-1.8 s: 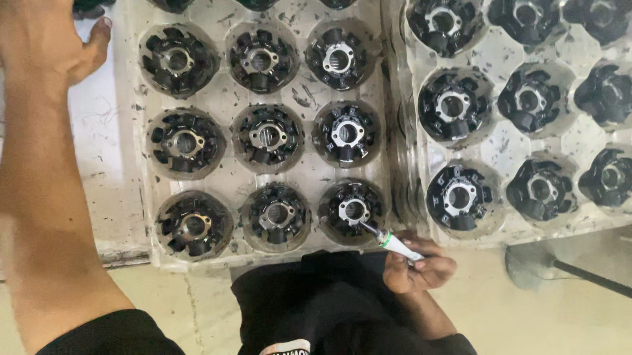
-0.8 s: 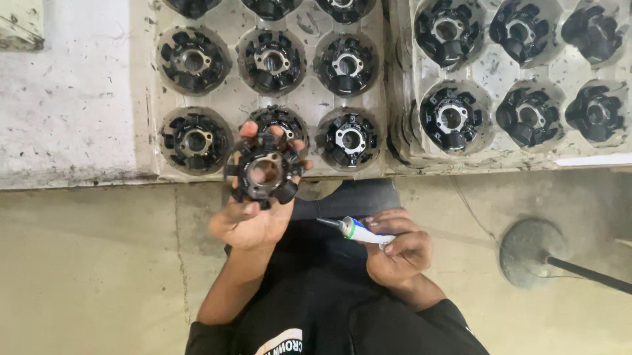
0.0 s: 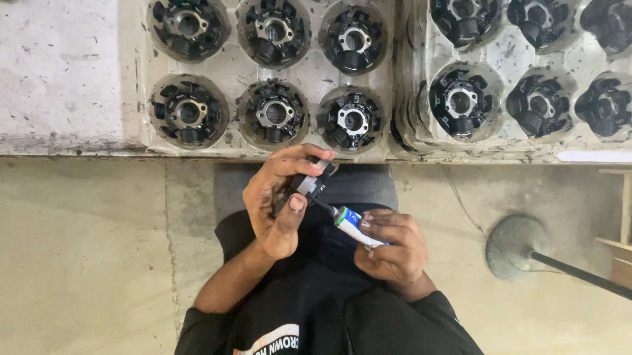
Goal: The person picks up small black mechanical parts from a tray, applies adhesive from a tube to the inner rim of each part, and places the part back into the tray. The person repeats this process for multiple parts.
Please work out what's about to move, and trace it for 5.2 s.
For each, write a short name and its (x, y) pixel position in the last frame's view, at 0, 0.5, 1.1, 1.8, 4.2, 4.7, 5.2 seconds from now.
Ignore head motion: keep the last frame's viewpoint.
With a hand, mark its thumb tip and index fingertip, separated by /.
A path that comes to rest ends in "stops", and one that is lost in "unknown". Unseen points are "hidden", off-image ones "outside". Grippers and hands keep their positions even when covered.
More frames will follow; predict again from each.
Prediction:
white adhesive tube with green collar: (354, 226) (355, 227) (368, 229) (361, 230) (376, 223) (408, 199) (422, 177)
left hand: (301, 199)/(314, 168) (294, 193)/(311, 164) (260, 176)/(289, 145) (265, 167)/(304, 151) unknown
right hand: (367, 231)/(378, 246) (368, 228)/(380, 246) (369, 233)/(396, 252) (367, 235)/(388, 254) (385, 226)/(406, 233) (412, 204)/(432, 216) (422, 181)/(442, 193)

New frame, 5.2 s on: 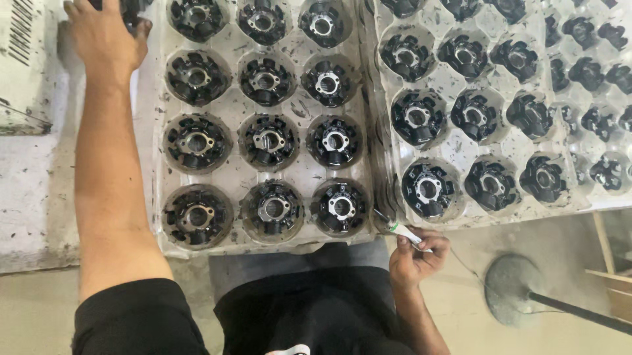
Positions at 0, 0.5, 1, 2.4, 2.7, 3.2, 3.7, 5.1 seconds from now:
white adhesive tube with green collar: (404, 233) (404, 257) (369, 265) (351, 283) (352, 285) (356, 290) (353, 290) (359, 292)
black round stator with metal hub: (126, 10) (108, 54) (209, 209) (294, 257) (299, 259) (309, 267) (313, 270) (308, 260)
left hand: (148, 24)/outside (122, 58)/(107, 58) (179, 247)/(184, 179) (286, 265)/(298, 232) (290, 266)/(303, 233) (302, 272)/(315, 237) (312, 273)/(320, 239) (270, 250)/(296, 220)
right hand: (404, 236)/(424, 246) (404, 263)/(426, 276) (371, 272)/(396, 277) (352, 284)/(381, 292) (351, 285)/(382, 295) (354, 290)/(387, 304) (359, 294)/(379, 310) (364, 296)/(385, 317)

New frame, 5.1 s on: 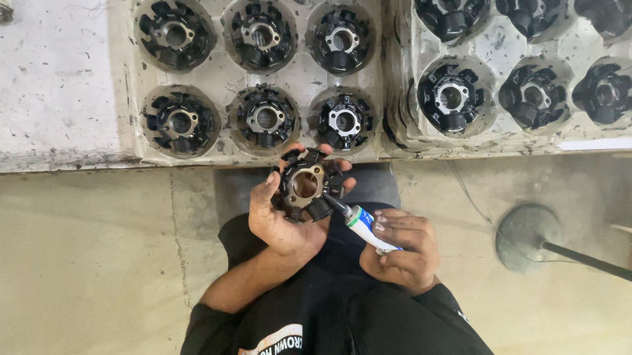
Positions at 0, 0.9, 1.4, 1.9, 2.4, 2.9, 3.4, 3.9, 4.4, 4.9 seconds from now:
white adhesive tube with green collar: (365, 227) (366, 226) (457, 218) (531, 211) (575, 202) (488, 79) (202, 112) (162, 123) (125, 114) (84, 139)
black round stator with metal hub: (307, 184) (311, 179) (380, 16) outside outside outside stops
left hand: (270, 176)/(301, 146) (269, 161)/(307, 145) outside unknown
right hand: (371, 231)/(391, 252) (371, 235)/(398, 248) (451, 221)/(483, 243) (527, 210)/(560, 240) (567, 199)/(613, 231) (481, 86)/(542, 100) (203, 122)/(240, 110) (169, 132)/(189, 122) (128, 123)/(142, 104) (66, 145)/(67, 126)

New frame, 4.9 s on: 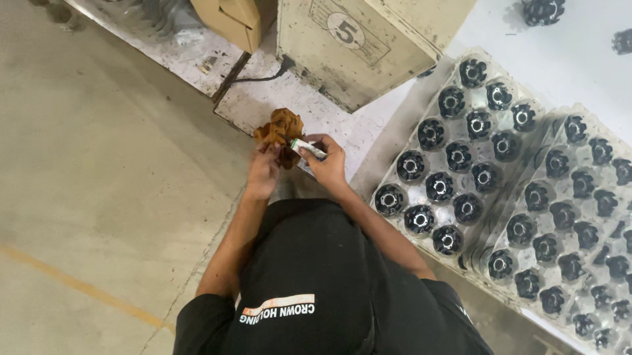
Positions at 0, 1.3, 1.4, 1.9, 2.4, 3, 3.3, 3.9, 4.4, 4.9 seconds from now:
white adhesive tube with green collar: (308, 149) (296, 155) (294, 156) (289, 168) (291, 169) (291, 169) (294, 170) (300, 172) stops
stained orange rag: (280, 133) (279, 128) (281, 125) (282, 133) (288, 137) (289, 131) (293, 136) (296, 137) (297, 141) (302, 143)
left hand: (281, 138)/(278, 122) (269, 145)/(266, 136) (265, 141)/(263, 133) (265, 145)/(265, 138) (268, 145)/(272, 139) (273, 140)/(276, 135) (278, 145)/(281, 141) (280, 144)/(284, 142) (282, 149)/(285, 145) (282, 149)/(289, 146)
right hand: (298, 146)/(304, 137) (311, 159)/(317, 143) (314, 163)/(320, 149) (303, 180)/(305, 176) (296, 180)/(296, 180) (302, 175)/(298, 179) (294, 185)/(297, 183) (311, 171)/(310, 181) (300, 186)/(299, 184) (309, 176)/(306, 185)

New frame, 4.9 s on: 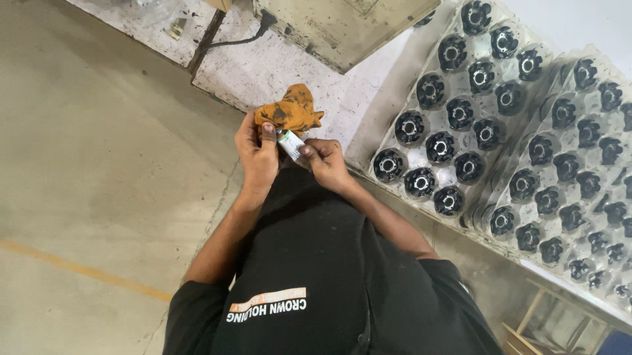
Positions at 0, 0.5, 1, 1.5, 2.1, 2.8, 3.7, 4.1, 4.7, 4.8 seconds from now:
white adhesive tube with green collar: (292, 146) (292, 146) (290, 152) (289, 148) (291, 141) (298, 146) (299, 153) (303, 156) stops
stained orange rag: (289, 111) (287, 110) (287, 113) (291, 110) (293, 104) (298, 107) (309, 109) (308, 110) (314, 110) (316, 109)
left hand: (269, 119)/(277, 115) (269, 122)/(274, 116) (267, 121)/(273, 112) (265, 112)/(273, 107) (269, 111)/(276, 105) (282, 121)/(286, 111) (288, 121)/(290, 105) (295, 127)/(292, 116) (290, 117)/(292, 111) (291, 112)/(295, 109)
right hand: (302, 146)/(300, 156) (291, 160)/(288, 157) (295, 171)/(295, 171) (301, 156)/(298, 169) (298, 152)/(302, 156) (304, 149)/(304, 162) (304, 175)/(297, 170) (308, 174)/(301, 172) (317, 181)/(309, 164) (319, 179)/(315, 158)

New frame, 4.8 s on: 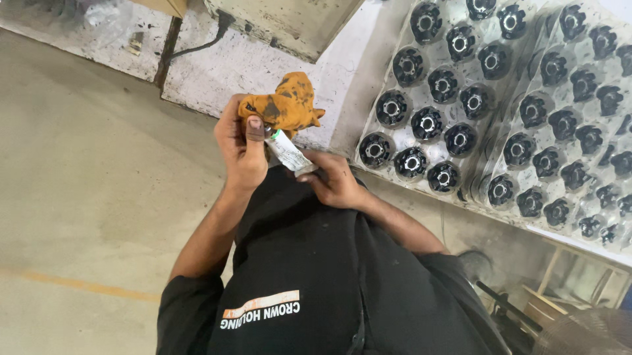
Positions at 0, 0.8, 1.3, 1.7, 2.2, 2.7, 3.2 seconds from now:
white adhesive tube with green collar: (288, 153) (298, 153) (308, 155) (301, 156) (302, 155) (308, 158) (314, 162)
stained orange rag: (283, 106) (287, 103) (296, 114) (298, 108) (305, 113) (300, 110) (298, 110)
left hand: (255, 114)/(263, 109) (283, 121)/(280, 112) (297, 127)/(293, 118) (277, 116)/(282, 110) (289, 119)/(292, 115) (301, 135)/(296, 120) (315, 142)/(306, 126)
right hand: (304, 175)/(296, 154) (304, 173)/(299, 170) (304, 167)/(302, 173) (306, 176)/(323, 151) (308, 176)/(311, 173) (316, 164)/(305, 152) (320, 168)/(312, 172)

